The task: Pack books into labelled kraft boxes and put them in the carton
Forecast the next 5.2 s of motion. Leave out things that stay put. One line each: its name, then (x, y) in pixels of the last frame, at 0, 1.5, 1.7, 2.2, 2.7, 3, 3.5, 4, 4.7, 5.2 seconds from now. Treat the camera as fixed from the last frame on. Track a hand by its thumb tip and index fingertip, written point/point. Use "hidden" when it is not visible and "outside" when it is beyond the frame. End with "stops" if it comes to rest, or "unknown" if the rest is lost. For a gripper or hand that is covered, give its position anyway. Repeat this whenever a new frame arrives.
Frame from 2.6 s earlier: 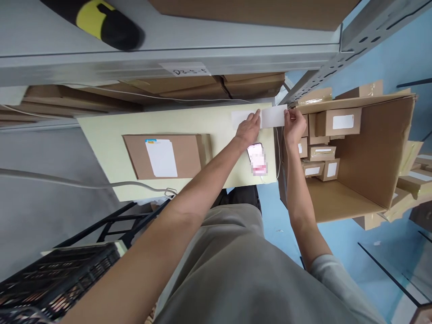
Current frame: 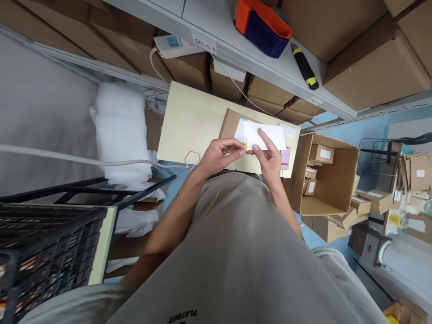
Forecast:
white adhesive label: (264, 137) (234, 135) (230, 135) (228, 133) (221, 132) (230, 132) (251, 135) (262, 137) (253, 144) (251, 143)
white label backing paper: hidden hidden (226, 138) (159, 107) (143, 94) hidden hidden hidden hidden hidden
left hand: (250, 153)/(244, 153) (234, 145)/(234, 149) (220, 141)/(219, 143) (155, 117)/(156, 118) (170, 97)/(165, 94) (222, 141)/(222, 136) (247, 145)/(245, 144) (257, 148)/(255, 149) (247, 143)/(239, 146) (245, 143)/(238, 145)
right hand: (251, 144)/(254, 126) (233, 139)/(236, 146) (236, 136)/(238, 143) (242, 136)/(244, 143) (234, 132)/(238, 141) (237, 131)/(241, 140) (257, 132)/(256, 144) (269, 138)/(266, 147) (265, 146)/(265, 150) (261, 144)/(260, 149)

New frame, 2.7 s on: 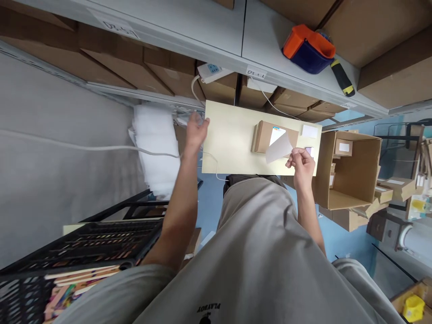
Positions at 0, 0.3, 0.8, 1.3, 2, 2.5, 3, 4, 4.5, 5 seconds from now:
white adhesive label: (279, 148) (286, 147) (300, 146) (308, 146) (298, 152) (295, 152) (282, 137) (275, 139) stops
left hand: (220, 118)/(213, 115) (278, 155)/(276, 151) (293, 155)/(291, 153) (300, 156)/(298, 156) (293, 153)/(282, 154) (291, 152)/(280, 154) (275, 134)/(273, 134) (267, 137)/(267, 139) (268, 137)/(267, 138) (271, 140)/(268, 138)
right hand: (292, 148)/(291, 154) (294, 147)/(292, 152) (308, 145)/(303, 153) (315, 146)/(309, 154) (307, 153)/(304, 156) (303, 151)/(300, 154) (286, 139)/(286, 140) (281, 141)/(279, 142) (281, 141)/(280, 142) (275, 139)/(279, 142)

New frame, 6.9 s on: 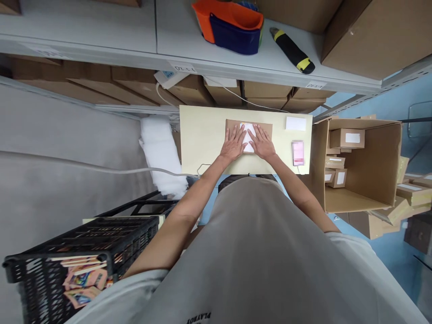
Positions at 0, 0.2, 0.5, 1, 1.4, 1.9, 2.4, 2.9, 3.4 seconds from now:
flat kraft box: (248, 137) (248, 137) (248, 137) (248, 137) (249, 138) (252, 145) (253, 151) (258, 152) (278, 162)
white adhesive label: (248, 138) (248, 138) (248, 138) (248, 138) (248, 137) (253, 140) (254, 147) (257, 148) (277, 157)
left hand: (247, 143)/(248, 130) (247, 144)/(247, 130) (244, 143)/(245, 131) (236, 159)/(220, 145) (236, 155)/(224, 142) (232, 145)/(228, 141) (233, 151)/(227, 147) (233, 154)/(226, 150) (246, 160)/(237, 153)
right hand: (249, 142)/(248, 130) (250, 141)/(250, 128) (255, 141)/(252, 130) (266, 158)/(272, 149) (264, 154)/(266, 146) (274, 143)/(273, 148) (273, 149)/(274, 149) (275, 150)/(273, 149) (293, 162)/(288, 159)

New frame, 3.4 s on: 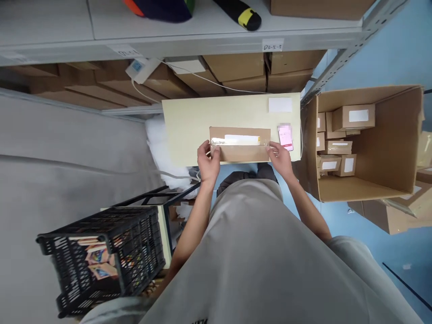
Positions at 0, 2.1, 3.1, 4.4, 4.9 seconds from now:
flat kraft box: (240, 145) (382, 154) (337, 160) stops
white adhesive label: (242, 140) (378, 148) (359, 152) stops
left hand: (216, 147)/(209, 141) (367, 147)/(372, 139) (332, 168)/(334, 168) (69, 306)/(83, 296) (55, 310)/(76, 299)

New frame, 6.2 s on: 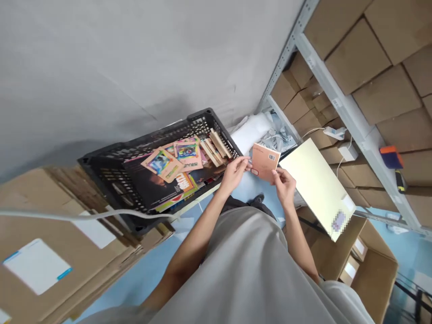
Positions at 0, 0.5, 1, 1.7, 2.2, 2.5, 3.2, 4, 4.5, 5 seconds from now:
small peach book with colourful cover: (265, 162) (325, 187) (339, 186) (339, 162) (340, 161) (343, 163) (362, 166) (357, 165) (353, 171) (354, 166)
left hand: (249, 159)/(252, 159) (319, 172)/(314, 181) (335, 182)/(325, 180) (337, 162)/(328, 162) (334, 158)/(330, 156) (339, 158)/(329, 160) (357, 173)/(356, 171) (356, 171)/(349, 170) (350, 167)/(339, 166) (353, 171)/(346, 169)
right hand: (273, 170)/(271, 172) (335, 198)/(327, 193) (348, 191)/(340, 186) (338, 170)/(337, 166) (342, 165)/(335, 165) (347, 167)/(339, 167) (365, 172)/(353, 172) (357, 170)/(349, 168) (362, 173)/(350, 172) (354, 171)/(346, 169)

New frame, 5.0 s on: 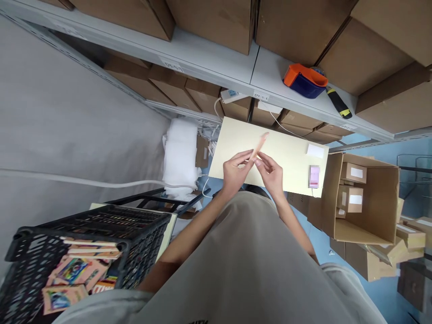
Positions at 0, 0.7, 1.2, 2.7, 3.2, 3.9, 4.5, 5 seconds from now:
small peach book with colourful cover: (259, 148) (266, 154) (267, 156) (283, 159) (254, 152) (232, 153) (228, 136) (227, 140)
left hand: (258, 159)/(256, 154) (257, 154)/(253, 151) (258, 155)/(255, 145) (290, 170)/(293, 168) (260, 148)/(260, 147) (225, 149)/(224, 145) (203, 147)/(204, 143) (184, 176)/(182, 179)
right hand: (257, 160)/(258, 153) (273, 159)/(271, 155) (279, 160)/(279, 150) (277, 160)/(273, 156) (256, 166)/(251, 161) (238, 152)/(239, 153) (226, 141)/(229, 140) (179, 160)/(180, 162)

